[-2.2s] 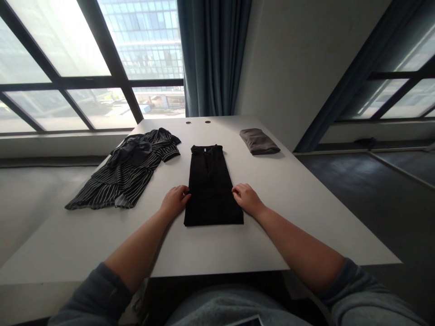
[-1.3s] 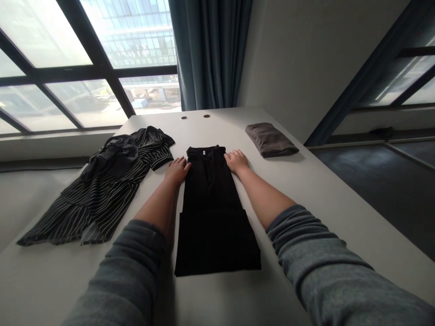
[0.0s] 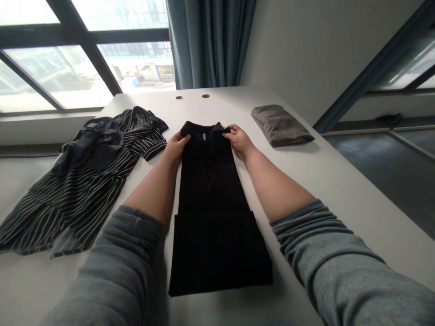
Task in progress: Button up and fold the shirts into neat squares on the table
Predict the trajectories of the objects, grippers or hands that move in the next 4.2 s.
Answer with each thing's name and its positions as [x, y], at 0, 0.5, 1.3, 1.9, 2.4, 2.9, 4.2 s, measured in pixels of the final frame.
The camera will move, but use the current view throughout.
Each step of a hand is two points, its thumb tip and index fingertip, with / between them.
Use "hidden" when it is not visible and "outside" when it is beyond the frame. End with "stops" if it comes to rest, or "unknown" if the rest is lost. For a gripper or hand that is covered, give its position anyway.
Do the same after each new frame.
black trousers: [214, 208] [214, 211] [216, 229] [216, 227] [216, 227] [216, 233] [218, 259]
left hand: [192, 136]/[191, 132] [188, 144]/[186, 137] [176, 186]/[190, 183] [194, 181]/[196, 166] [191, 186]/[181, 158] [191, 189]/[169, 155] [165, 227]/[190, 226]
right hand: [222, 134]/[226, 131] [227, 138]/[226, 120] [242, 176]/[224, 177] [223, 180]/[222, 162] [223, 181]/[234, 164] [226, 184]/[228, 160] [250, 236]/[230, 229]

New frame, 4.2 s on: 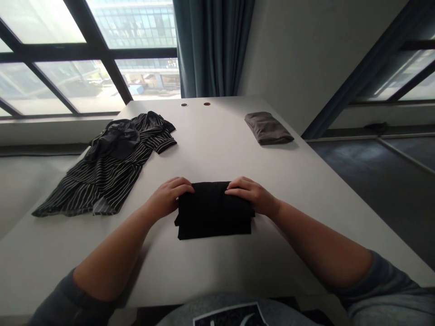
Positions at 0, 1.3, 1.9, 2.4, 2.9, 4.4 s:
left hand: [176, 196]/[194, 194] [209, 219]/[210, 195] [193, 198]/[181, 179] [193, 200]/[186, 188] [194, 201]/[189, 183] [175, 181]/[175, 187]
right hand: [236, 197]/[222, 194] [221, 216]/[217, 194] [225, 198]/[236, 180] [226, 201]/[228, 187] [229, 202]/[234, 180] [227, 213]/[218, 193]

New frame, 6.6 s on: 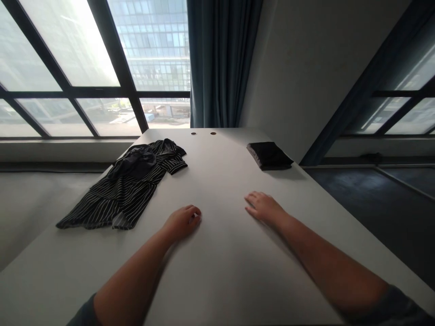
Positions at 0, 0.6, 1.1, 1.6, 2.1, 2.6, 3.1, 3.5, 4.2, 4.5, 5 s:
navy polo shirt: [135, 166] [135, 166] [135, 166] [135, 166] [141, 160] [140, 167] [137, 162] [192, 177] [220, 233] stops
left hand: [197, 218]/[200, 217] [198, 220]/[201, 218] [152, 177]/[152, 177] [135, 172]/[132, 163] [132, 168]/[128, 165] [133, 164]/[130, 164] [126, 137]/[123, 138] [153, 124]/[148, 124] [185, 200]/[181, 192] [186, 209]/[187, 205] [178, 201]/[179, 197]
right hand: [246, 208]/[244, 200] [247, 214]/[243, 203] [250, 211]/[246, 202] [251, 212]/[246, 204] [251, 213]/[246, 204] [251, 213]/[246, 204] [250, 212]/[245, 203] [250, 211]/[245, 203] [242, 212]/[238, 207] [232, 208]/[230, 208] [248, 193]/[245, 196]

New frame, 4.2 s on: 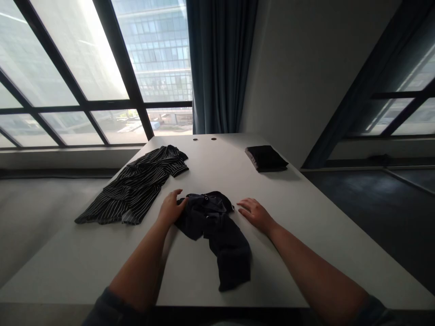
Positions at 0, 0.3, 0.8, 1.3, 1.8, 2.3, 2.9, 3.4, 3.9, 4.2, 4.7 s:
navy polo shirt: [216, 226] [217, 228] [216, 225] [219, 220] [221, 222] [222, 217] stops
left hand: [186, 199]/[182, 192] [187, 208]/[188, 204] [180, 200]/[181, 196] [178, 194]/[177, 189] [180, 200]/[179, 201] [159, 191]/[160, 190] [188, 206]/[186, 202] [185, 203]/[185, 199] [195, 209]/[194, 210] [207, 242]/[210, 228] [195, 225]/[196, 226]
right hand: [239, 209]/[236, 205] [229, 206]/[228, 207] [243, 191]/[241, 194] [255, 186]/[256, 185] [237, 206]/[231, 201] [257, 191]/[259, 191] [247, 205]/[246, 203] [278, 189]/[278, 189] [263, 189]/[263, 186] [230, 253]/[222, 238] [246, 239]/[247, 238]

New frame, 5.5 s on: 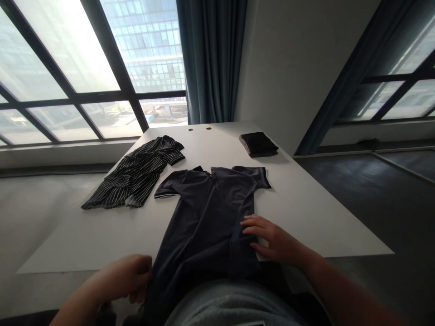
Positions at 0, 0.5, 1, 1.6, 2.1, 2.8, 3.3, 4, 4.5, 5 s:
navy polo shirt: [212, 226] [216, 224] [219, 228] [218, 227] [217, 228] [213, 218] [215, 220] stops
left hand: [157, 272]/[148, 276] [195, 245]/[198, 226] [188, 250]/[191, 229] [190, 175]/[188, 168] unknown
right hand: [254, 245]/[244, 237] [264, 255]/[261, 259] unknown

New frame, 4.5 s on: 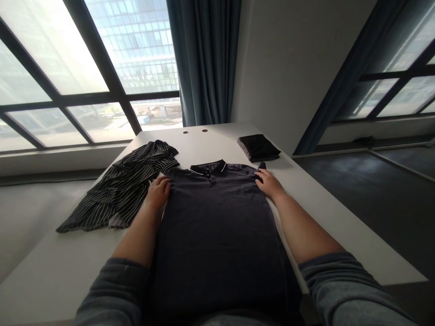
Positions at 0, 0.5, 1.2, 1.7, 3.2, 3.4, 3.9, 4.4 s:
navy polo shirt: [216, 232] [216, 233] [216, 233] [216, 233] [214, 206] [214, 201] [213, 200] [213, 209]
left hand: [168, 185]/[170, 180] [177, 191]/[177, 183] [185, 192]/[184, 184] [183, 193]/[183, 184] [153, 240]/[152, 241] [167, 210]/[165, 210] [185, 228]/[185, 224] [164, 249]/[169, 252]
right hand: [258, 179]/[256, 173] [261, 179]/[266, 178] [243, 188]/[242, 178] [244, 187]/[243, 178] [276, 229]/[269, 226] [260, 201]/[256, 200] [249, 214]/[245, 210] [267, 238]/[262, 244]

